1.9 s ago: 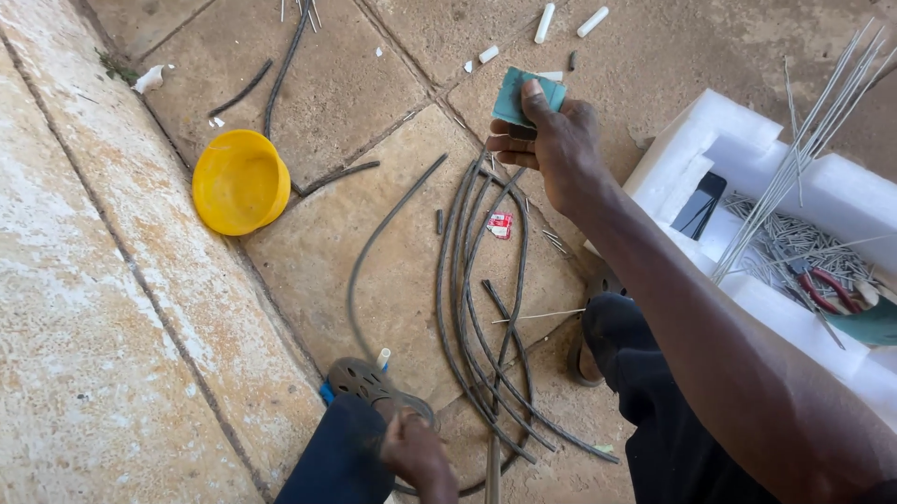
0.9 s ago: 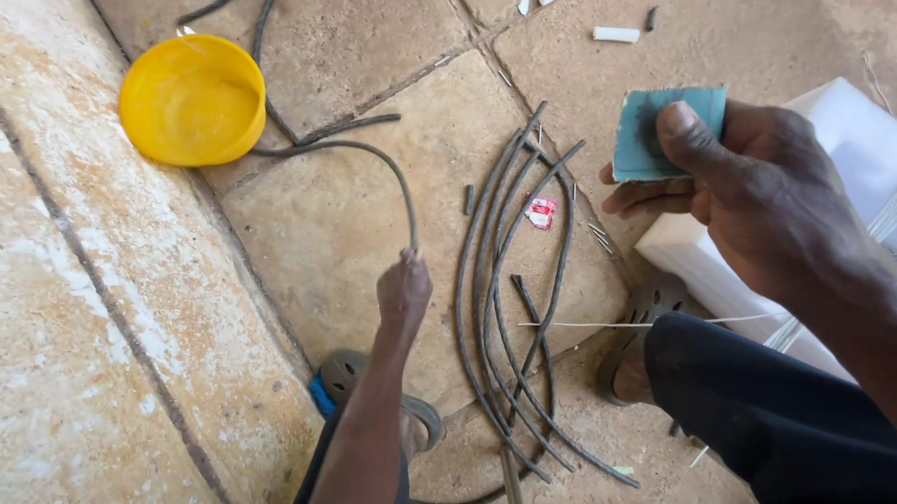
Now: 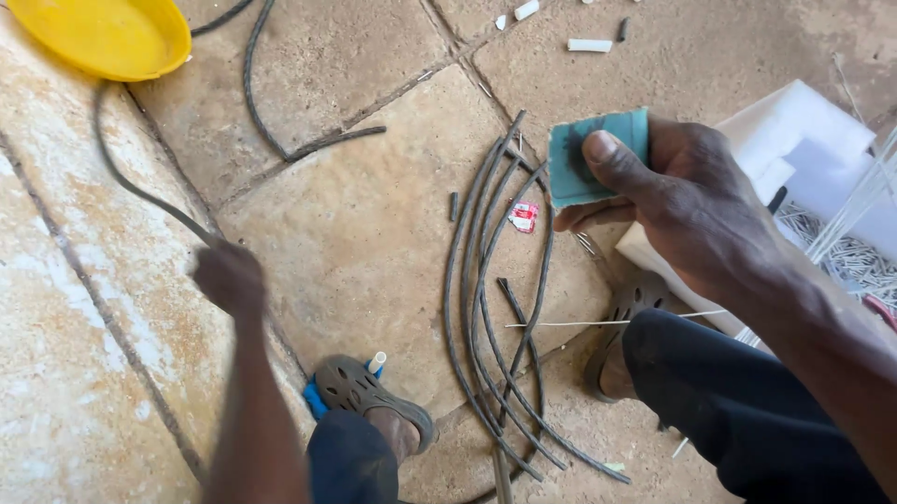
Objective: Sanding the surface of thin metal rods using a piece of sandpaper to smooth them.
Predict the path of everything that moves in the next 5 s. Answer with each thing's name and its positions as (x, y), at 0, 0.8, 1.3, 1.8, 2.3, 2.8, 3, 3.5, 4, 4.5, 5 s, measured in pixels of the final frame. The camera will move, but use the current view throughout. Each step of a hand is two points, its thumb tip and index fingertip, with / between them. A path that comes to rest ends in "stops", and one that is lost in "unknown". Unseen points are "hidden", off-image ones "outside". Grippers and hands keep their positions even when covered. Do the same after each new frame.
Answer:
teal sandpaper piece: (597, 158) (596, 135) (651, 111) (575, 128) (523, 148) (485, 181) (549, 106) (520, 128) (644, 106) (645, 99) (763, 44)
thin dark curved rod: (129, 185) (240, 238) stops
long dark curved rod: (447, 305) (447, 305) (447, 277) (423, 249) (709, 267) (662, 252) (675, 246) (590, 275) (712, 285) (810, 267) (721, 287)
left hand: (223, 239)/(214, 253) (339, 342)/(329, 354) (444, 315)/(435, 320) (392, 248)/(397, 260) (541, 281)/(549, 268) (513, 240)/(530, 265) (552, 265)/(560, 285) (526, 243)/(552, 267) (615, 276)/(621, 291) (598, 256)/(628, 290) (602, 316)/(631, 351)
right hand: (585, 140)/(565, 170) (590, 120)/(567, 151) (653, 91)/(619, 132) (573, 105)/(553, 136) (526, 129)/(505, 160) (491, 144)/(474, 176) (551, 83)/(519, 119) (521, 99)/(495, 138) (649, 81)/(601, 121) (653, 75)/(600, 120) (780, 22)/(739, 43)

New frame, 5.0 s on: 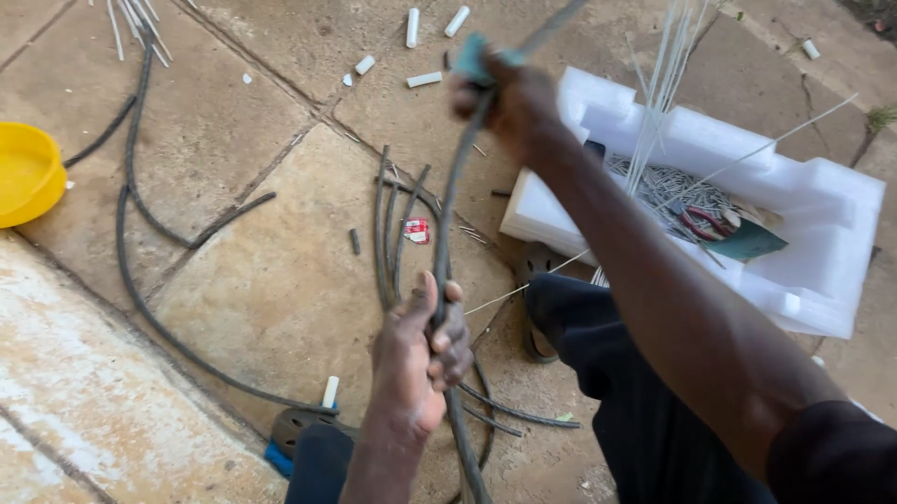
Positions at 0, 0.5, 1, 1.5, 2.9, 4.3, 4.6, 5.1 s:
teal sandpaper piece: (484, 62) (336, 228) (341, 210) (337, 192) (377, 133) (343, 187) (305, 330) (316, 421)
long dark curved rod: (444, 231) (363, 252) (373, 247) (365, 246) (391, 227) (380, 220) (309, 298) (236, 345)
left hand: (422, 280)/(458, 299) (383, 261)/(399, 255) (390, 258)/(408, 272) (387, 261)/(392, 263) (392, 262)/(382, 246) (388, 245)/(384, 260) (220, 258)/(272, 249) (153, 300)/(189, 284)
right hand: (484, 46)/(471, 65) (325, 204)/(331, 239) (332, 184)/(334, 211) (326, 175)/(332, 200) (368, 124)/(352, 141) (335, 164)/(334, 201) (288, 318)/(322, 359) (299, 430)/(336, 456)

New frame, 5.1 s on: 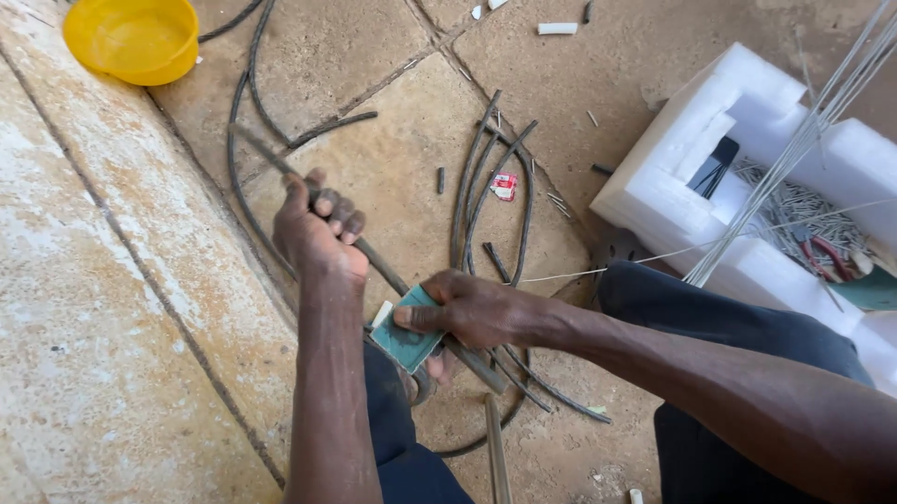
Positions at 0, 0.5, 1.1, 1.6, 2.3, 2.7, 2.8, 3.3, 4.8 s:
teal sandpaper piece: (409, 329) (409, 306) (425, 248) (507, 118) (613, 31) (487, 108) (539, 63) (526, 83) (508, 116)
long dark curved rod: (350, 238) (349, 229) (412, 197) (503, 170) (587, 192) (495, 182) (533, 179) (520, 180) (527, 198)
left hand: (285, 177)/(317, 171) (262, 186)/(296, 189) (372, 157)/(416, 181) (506, 216)/(513, 211) (562, 288)/(580, 316) (501, 221)/(510, 230) (524, 237)/(530, 248) (517, 230)/(523, 251) (536, 253)/(540, 274)
right hand: (394, 332)/(419, 366) (395, 302)/(407, 335) (418, 232)/(418, 261) (509, 91)/(488, 131) (621, 18)/(585, 41) (487, 88)/(469, 125) (539, 45)/(510, 81) (523, 63)/(494, 105) (519, 74)/(501, 115)

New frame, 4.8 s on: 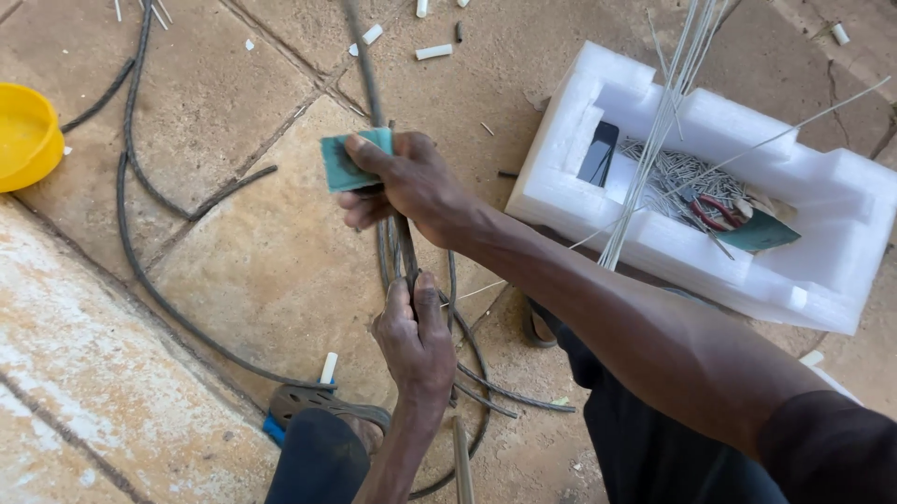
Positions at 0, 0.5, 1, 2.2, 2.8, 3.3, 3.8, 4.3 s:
teal sandpaper piece: (356, 160) (336, 173) (334, 157) (328, 208) (333, 169) (370, 109) (430, 43) (367, 121)
long dark curved rod: (402, 231) (376, 232) (360, 249) (367, 266) (361, 218) (395, 207) (445, 201) (397, 202)
left hand: (429, 280)/(443, 298) (396, 259)/(416, 280) (358, 252)/(391, 259) (362, 240)/(380, 259) (375, 235)/(394, 244) (395, 232)/(405, 242) (437, 255)/(457, 277) (404, 242)/(402, 237)
right hand: (351, 120)/(351, 160) (328, 143)/(329, 184) (333, 120)/(330, 159) (324, 172)/(324, 215) (330, 139)/(328, 183) (352, 93)/(350, 138) (427, 27)/(414, 64) (351, 114)/(343, 143)

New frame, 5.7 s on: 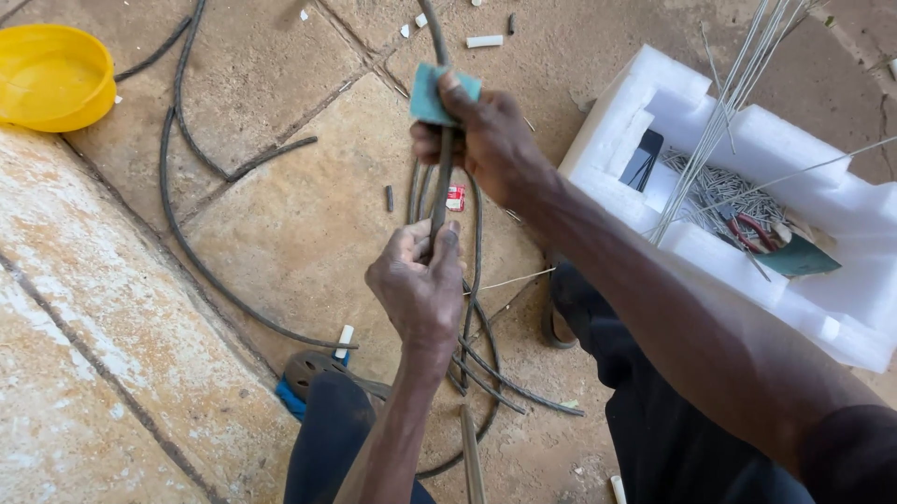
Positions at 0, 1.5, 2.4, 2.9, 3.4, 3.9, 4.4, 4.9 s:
teal sandpaper piece: (444, 95) (401, 134) (388, 147) (389, 188) (386, 165) (404, 130) (365, 185) (370, 181)
long dark curved rod: (443, 182) (424, 212) (422, 203) (410, 223) (410, 202) (438, 202) (388, 230) (386, 216)
left hand: (448, 224)/(441, 221) (446, 237)/(444, 239) (438, 220)/(445, 238) (432, 221)/(434, 235) (428, 212)/(429, 228) (453, 239)/(459, 247) (414, 243)/(423, 249) (401, 227)/(410, 231)
right hand: (433, 89)/(414, 121) (389, 120)/(390, 139) (380, 142)/(371, 174) (384, 160)/(382, 193) (380, 139)/(379, 167) (397, 108)/(392, 139) (360, 162)/(367, 182) (372, 153)/(363, 183)

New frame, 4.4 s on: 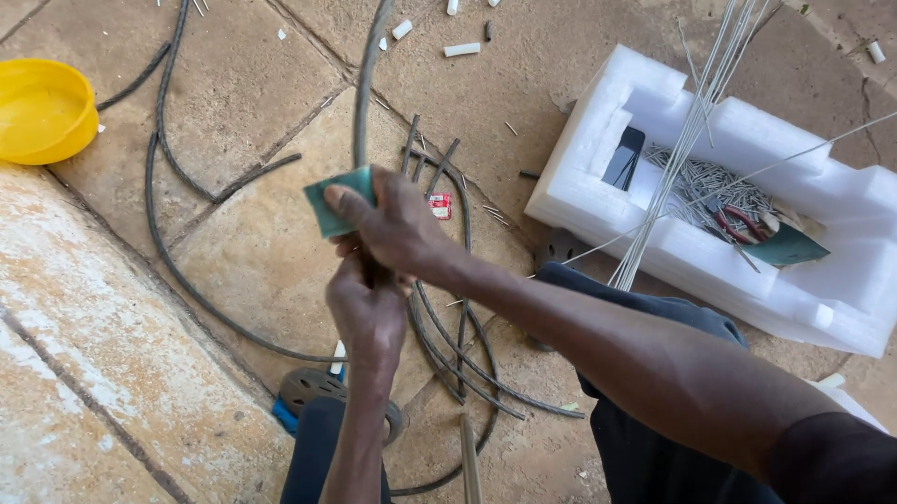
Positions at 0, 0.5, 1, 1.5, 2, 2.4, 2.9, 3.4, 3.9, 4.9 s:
teal sandpaper piece: (341, 202) (344, 197) (377, 129) (355, 191) (383, 126) (381, 153) (389, 137) (546, 17) (448, 67) (404, 114)
long dark curved rod: (369, 245) (364, 232) (400, 215) (376, 234) (393, 213) (386, 220) (407, 210) (412, 204) (280, 304) (225, 332)
left hand: (397, 256)/(406, 262) (381, 241)/(391, 244) (410, 252)/(430, 271) (394, 244)/(385, 225) (395, 249)/(408, 241) (395, 246)/(394, 232) (420, 251)/(419, 240) (395, 268)/(400, 265) (283, 290)/(292, 285) (219, 322)/(215, 318)
right hand: (334, 179)/(344, 198) (344, 170)/(338, 200) (374, 105)/(365, 139) (348, 164)/(344, 182) (386, 97)/(368, 127) (367, 137)/(365, 162) (388, 107)/(375, 139) outside/(514, 29) (448, 50)/(425, 82) (395, 87)/(384, 126)

